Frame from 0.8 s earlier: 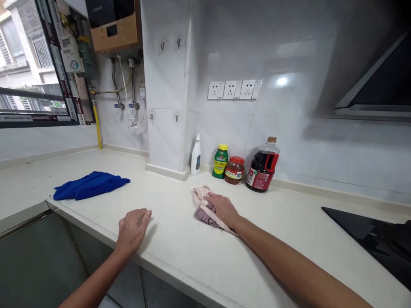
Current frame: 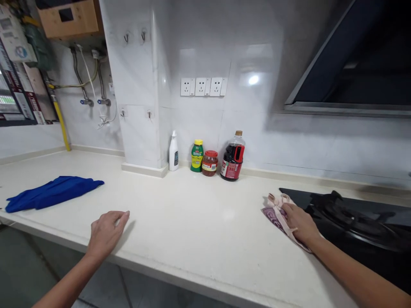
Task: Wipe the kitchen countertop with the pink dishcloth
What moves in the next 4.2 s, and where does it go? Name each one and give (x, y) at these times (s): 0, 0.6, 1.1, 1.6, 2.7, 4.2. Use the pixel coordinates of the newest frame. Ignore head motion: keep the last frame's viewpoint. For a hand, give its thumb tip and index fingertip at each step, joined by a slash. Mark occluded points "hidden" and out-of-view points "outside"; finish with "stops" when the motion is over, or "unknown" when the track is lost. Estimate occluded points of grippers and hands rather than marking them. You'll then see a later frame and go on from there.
pink dishcloth: (278, 216) (169, 267) (250, 201) (284, 210) (240, 238) outside
right hand: (281, 212)/(279, 212) (166, 276)/(156, 249) (253, 204)/(246, 194) (286, 213)/(279, 203) (233, 232)/(230, 217) outside/(377, 304)

